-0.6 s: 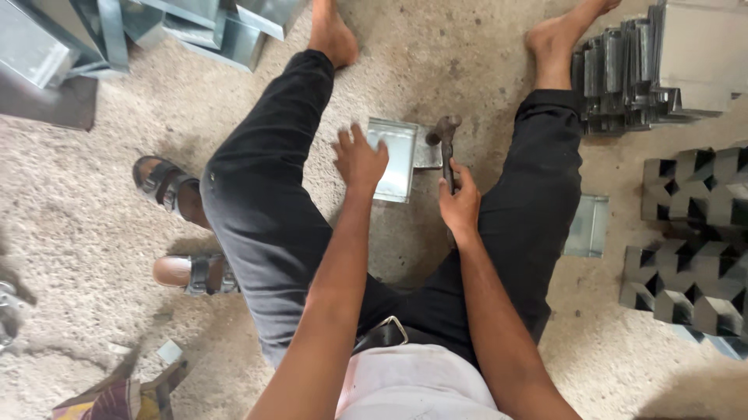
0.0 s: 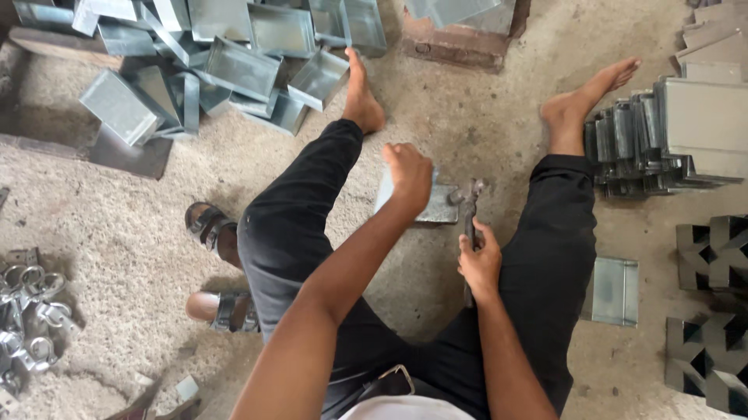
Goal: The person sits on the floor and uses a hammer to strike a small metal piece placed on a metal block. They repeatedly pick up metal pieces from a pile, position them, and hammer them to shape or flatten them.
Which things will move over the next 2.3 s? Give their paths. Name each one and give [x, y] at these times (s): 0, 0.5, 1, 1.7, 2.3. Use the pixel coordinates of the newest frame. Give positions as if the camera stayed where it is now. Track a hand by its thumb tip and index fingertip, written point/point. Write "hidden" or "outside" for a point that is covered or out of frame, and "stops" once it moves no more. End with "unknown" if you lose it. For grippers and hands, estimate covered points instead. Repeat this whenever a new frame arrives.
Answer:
hammer: [471, 224] [453, 240] [442, 231] [432, 225] [441, 222]
shallow sheet metal tray: [389, 187] [441, 185] [434, 197] [438, 201] [428, 207]
left hand: [415, 172]/[411, 163] [467, 165]/[463, 147] [470, 159]/[462, 163] [466, 162]/[454, 170] [463, 166]/[456, 170]
right hand: [461, 236]/[470, 220] [450, 246]/[451, 233] [438, 235]/[441, 233] [427, 225]/[437, 222] [435, 214]/[444, 216]

